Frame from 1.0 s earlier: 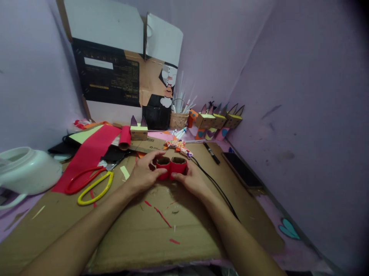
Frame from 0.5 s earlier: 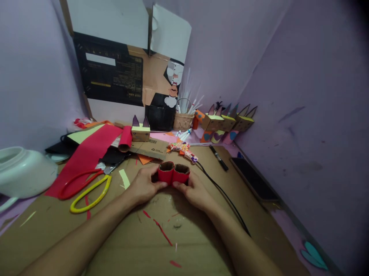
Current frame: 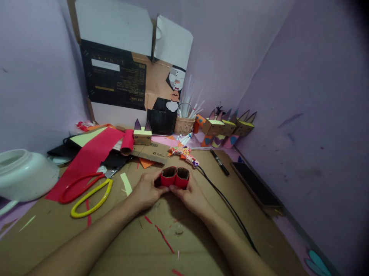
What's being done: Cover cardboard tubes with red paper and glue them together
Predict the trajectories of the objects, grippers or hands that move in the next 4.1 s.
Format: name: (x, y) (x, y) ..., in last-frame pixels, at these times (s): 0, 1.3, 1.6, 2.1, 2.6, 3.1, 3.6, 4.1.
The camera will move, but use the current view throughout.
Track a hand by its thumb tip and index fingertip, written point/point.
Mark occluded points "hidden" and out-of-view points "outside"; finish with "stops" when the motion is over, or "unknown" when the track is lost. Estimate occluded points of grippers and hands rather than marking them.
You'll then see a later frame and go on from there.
red paper-covered cardboard tube: (168, 176) (170, 173) (158, 169) (150, 163) stops
red paper-covered cardboard tube: (182, 178) (184, 176) (188, 172) (189, 175) (175, 184) (181, 186) (177, 189) (184, 181)
left hand: (172, 188)/(174, 177) (175, 175)/(175, 174) (164, 172)/(160, 173) (177, 185)/(175, 170) (164, 183)/(170, 179) (168, 181)/(177, 175) (170, 179)/(173, 182) (168, 171)/(165, 164)
right hand: (170, 187)/(176, 172) (185, 175)/(175, 168) (189, 169)/(186, 168) (192, 173)/(186, 171) (197, 171)/(188, 161) (178, 188)/(181, 177) (172, 189)/(176, 180) (184, 178)/(186, 173)

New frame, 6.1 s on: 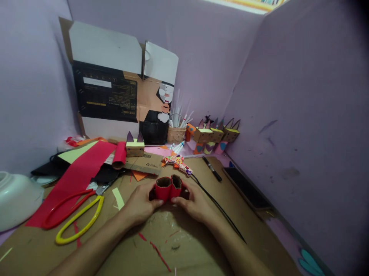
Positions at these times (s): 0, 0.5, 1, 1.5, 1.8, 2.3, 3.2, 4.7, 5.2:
red paper-covered cardboard tube: (163, 189) (163, 188) (144, 175) stops
red paper-covered cardboard tube: (176, 187) (178, 187) (183, 180) (173, 189) (174, 192) (170, 193) (172, 199) (189, 185) (196, 180)
left hand: (163, 201)/(168, 187) (162, 201)/(167, 189) (148, 181)/(142, 180) (168, 202)/(166, 182) (170, 204)/(166, 184) (176, 204)/(170, 185) (170, 197)/(166, 192) unknown
right hand: (171, 199)/(168, 183) (172, 198)/(171, 189) (186, 184)/(181, 175) (175, 201)/(172, 184) (178, 189)/(177, 180) (176, 187)/(168, 185) (171, 199)/(174, 192) (186, 181)/(188, 182) (193, 176)/(194, 177)

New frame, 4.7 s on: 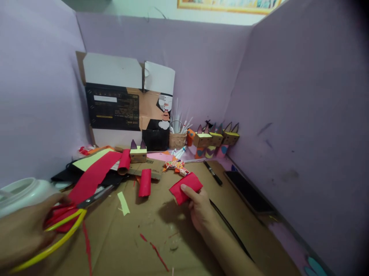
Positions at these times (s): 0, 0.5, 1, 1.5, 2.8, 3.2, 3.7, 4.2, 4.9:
red paper-covered cardboard tube: (186, 189) (192, 184) (198, 181) (194, 184) (193, 184) (193, 184) (188, 188) (188, 187) (184, 192)
right hand: (182, 184)/(185, 186) (188, 180)/(191, 181) (194, 176)/(197, 179) (189, 181)/(192, 182) (188, 182)/(191, 182) (187, 182)/(189, 183) (182, 186)/(184, 185) (182, 186)/(184, 185) (178, 191)/(181, 188)

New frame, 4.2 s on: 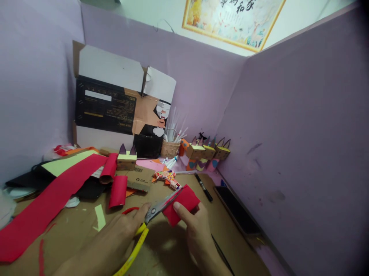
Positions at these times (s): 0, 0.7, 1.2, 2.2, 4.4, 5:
red paper-covered cardboard tube: (180, 205) (176, 210) (175, 210) (175, 211) (176, 206) (167, 208)
scissors with red and yellow handles: (142, 225) (140, 222) (141, 223) (141, 222) (22, 255) (22, 255)
left hand: (131, 234)/(151, 207) (133, 230)/(150, 202) (136, 229)/(151, 202) (136, 231)/(152, 203) (110, 220)/(116, 208) (158, 214)/(161, 200)
right hand: (175, 203)/(176, 202) (169, 209)/(171, 205) (168, 209)/(171, 204) (168, 211)/(171, 204) (180, 201)/(177, 197) (171, 208)/(170, 197)

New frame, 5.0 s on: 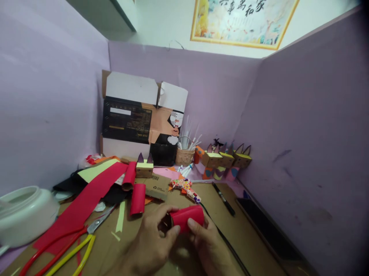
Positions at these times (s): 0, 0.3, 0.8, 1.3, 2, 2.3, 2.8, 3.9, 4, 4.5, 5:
red paper-covered cardboard tube: (186, 219) (181, 226) (177, 227) (178, 226) (178, 228) (178, 228) (178, 228) (181, 219) (181, 218) (178, 214) (171, 207)
left hand: (177, 224)/(179, 210) (173, 231)/(182, 217) (177, 235)/(184, 218) (169, 239)/(184, 221) (167, 239)/(184, 223) (167, 238)/(185, 225) (168, 233)/(183, 222) (177, 220)/(175, 205) (177, 221)/(174, 205) (174, 216)/(172, 202) (167, 207)/(165, 198)
right hand: (190, 220)/(188, 207) (186, 222)/(185, 210) (186, 225)/(180, 213) (178, 236)/(182, 222) (180, 233)/(184, 226) (180, 233)/(185, 227) (182, 232)/(182, 225) (184, 225)/(187, 219) (183, 227)/(186, 217) (191, 221)/(195, 208) (220, 191)/(224, 187)

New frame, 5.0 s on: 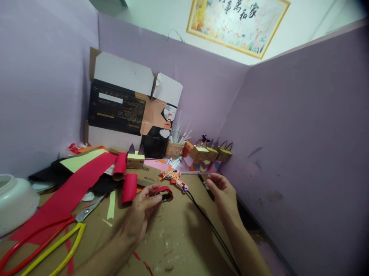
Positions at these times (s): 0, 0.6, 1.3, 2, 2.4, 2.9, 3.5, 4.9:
red paper-covered cardboard tube: (164, 193) (164, 192) (160, 189) stops
colorful patterned hot glue gun: (174, 179) (174, 179) (172, 178) (200, 190) (191, 199) (189, 199) (190, 200) (188, 202)
left hand: (162, 194)/(159, 186) (161, 194)/(159, 186) (157, 190)/(157, 182) (159, 188)/(152, 181) stops
right hand: (207, 179)/(210, 177) (208, 175)/(207, 185) (174, 177)/(175, 176) (195, 204)/(194, 203) (188, 210)/(183, 201) (188, 210)/(184, 203) (188, 212)/(186, 204) (189, 213)/(184, 201)

